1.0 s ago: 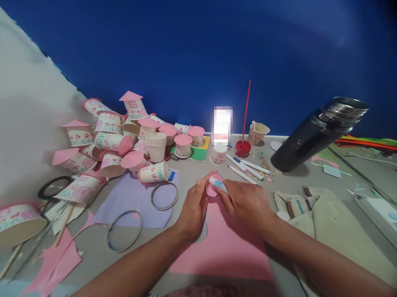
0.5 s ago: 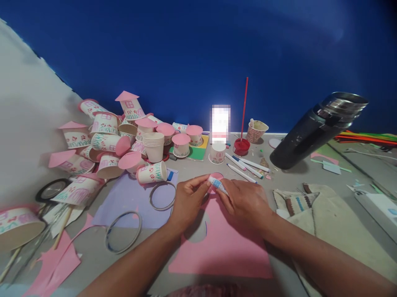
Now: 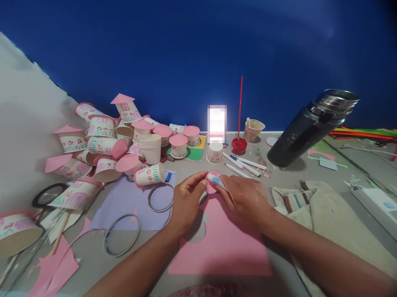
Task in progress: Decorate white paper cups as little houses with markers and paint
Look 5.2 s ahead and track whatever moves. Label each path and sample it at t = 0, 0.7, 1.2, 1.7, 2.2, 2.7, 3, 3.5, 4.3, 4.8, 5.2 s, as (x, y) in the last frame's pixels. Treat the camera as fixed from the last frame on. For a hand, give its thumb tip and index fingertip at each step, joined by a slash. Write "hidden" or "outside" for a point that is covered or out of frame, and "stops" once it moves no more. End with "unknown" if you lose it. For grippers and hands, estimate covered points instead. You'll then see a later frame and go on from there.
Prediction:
pink paper cone roof: (212, 182) (211, 185) (210, 189) (211, 185) (210, 195) (217, 203) (215, 201) (214, 200) (222, 199) (214, 187) (213, 187)
white and blue glue stick: (216, 181) (216, 182) (214, 185) (214, 183) (220, 174) (212, 184) (210, 185) (209, 186) (236, 164) (225, 184) (221, 187)
left hand: (207, 179)/(209, 173) (209, 181)/(212, 176) (207, 180)/(212, 176) (209, 179)/(211, 175) (209, 184)/(214, 181) (216, 188)/(216, 181) (215, 186)/(216, 183) (213, 186)/(218, 184) (215, 187)/(211, 196) (206, 182)/(206, 189) (211, 180)/(205, 172)
right hand: (216, 185)/(222, 188) (216, 187)/(222, 190) (215, 188)/(221, 190) (217, 188)/(217, 183) (224, 177)/(227, 194) (211, 199)/(216, 192) (213, 195)/(219, 204) (217, 190)/(215, 209) (235, 165)/(236, 171) (225, 186)/(226, 186) (219, 188)/(222, 188)

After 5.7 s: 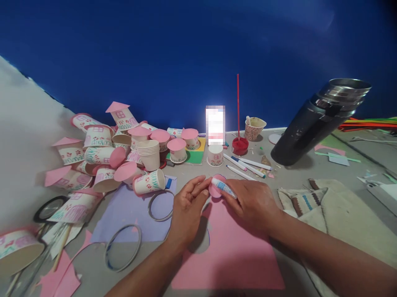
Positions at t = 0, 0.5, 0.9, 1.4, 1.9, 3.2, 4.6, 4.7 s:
white and blue glue stick: (223, 187) (216, 196) (217, 195) stops
left hand: (211, 187)/(204, 177) (209, 187)/(208, 197) (208, 188)/(207, 199) (208, 192)/(206, 200) (210, 187)/(202, 206) (209, 189)/(210, 205) (213, 195)/(214, 203) (214, 196)/(216, 196)
right hand: (222, 190)/(223, 185) (220, 199)/(220, 196) (219, 199)/(224, 199) (219, 196)/(222, 197) stops

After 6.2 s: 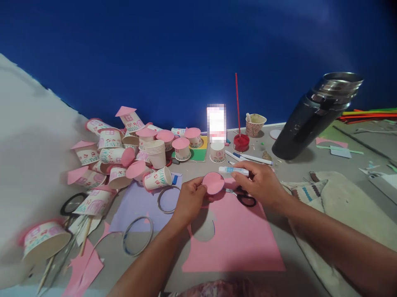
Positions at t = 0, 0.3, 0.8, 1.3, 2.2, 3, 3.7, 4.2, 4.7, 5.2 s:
pink paper cone roof: (213, 183) (205, 176) (217, 176) (228, 169) (212, 148) (217, 148) stops
white and blue glue stick: (233, 171) (234, 181) (236, 198) stops
left hand: (210, 187)/(217, 186) (204, 179)/(206, 179) (219, 178)/(218, 172) (230, 174)/(226, 161) (207, 165)/(205, 162) (210, 149)/(210, 157) (211, 148)/(210, 155) (210, 145)/(207, 150) stops
right hand: (234, 174)/(230, 173) (237, 186)/(232, 184) (225, 181)/(216, 178) (232, 168)/(218, 166) (214, 152)/(210, 144) (229, 145)/(223, 139) (223, 140)/(222, 140) (221, 140)/(220, 141) stops

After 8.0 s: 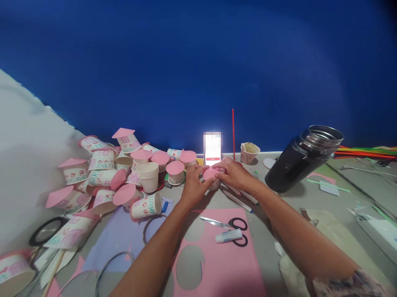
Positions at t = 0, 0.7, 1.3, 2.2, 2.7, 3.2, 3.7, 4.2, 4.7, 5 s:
pink paper cone roof: (210, 173) (210, 173) (211, 172) (238, 199) (229, 210) (221, 220) stops
white and blue glue stick: (228, 236) (228, 236) (228, 236) (228, 236) (228, 236) (231, 228) (204, 229) (179, 217) (197, 223) (184, 217)
small decorated white paper cup: (213, 183) (212, 183) (212, 183) (199, 202) (189, 218) (191, 225) (190, 227) (187, 227) (192, 226) (190, 226)
left hand: (213, 177)/(210, 168) (214, 181)/(210, 166) (205, 174)/(204, 169) unknown
right hand: (217, 175)/(210, 170) (218, 170)/(213, 165) (217, 170)/(216, 166) (244, 193)/(241, 188) (235, 215)/(235, 209) (235, 231)/(232, 227) (206, 230)/(203, 226) (173, 223)/(179, 224) (195, 222)/(197, 227) (180, 218)/(183, 222)

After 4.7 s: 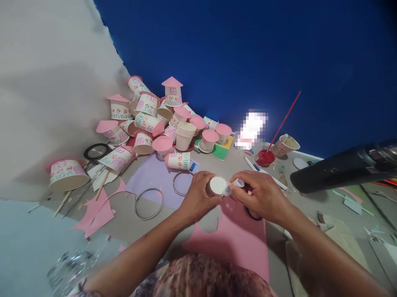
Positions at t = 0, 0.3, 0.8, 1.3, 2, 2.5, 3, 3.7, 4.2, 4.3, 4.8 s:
white and blue glue stick: (234, 186) (222, 177) (225, 184) (236, 182) (232, 170) (227, 173) (238, 186) (266, 193) (295, 203) (279, 211) (260, 218)
small decorated white paper cup: (216, 187) (215, 187) (215, 186) (217, 188) (217, 188) (217, 188) (217, 188) (221, 190) (236, 167) stops
left hand: (219, 197)/(219, 181) (218, 196)/(219, 183) (218, 196)/(220, 182) (220, 198)/(221, 181) (220, 200)/(220, 182) (219, 197)/(219, 181) (219, 197)/(217, 183) (223, 199)/(219, 185) (239, 177)/(236, 160) (237, 175)/(235, 158) (230, 188)/(228, 181)
right hand: (232, 184)/(231, 189) (219, 176)/(218, 181) (221, 186)/(222, 189) (232, 182)/(231, 183) (230, 171)/(231, 176) (226, 174)/(223, 174) (236, 190)/(234, 184) (268, 197)/(265, 192) (295, 211)/(291, 206) (281, 217)/(278, 213) (262, 220)/(259, 212)

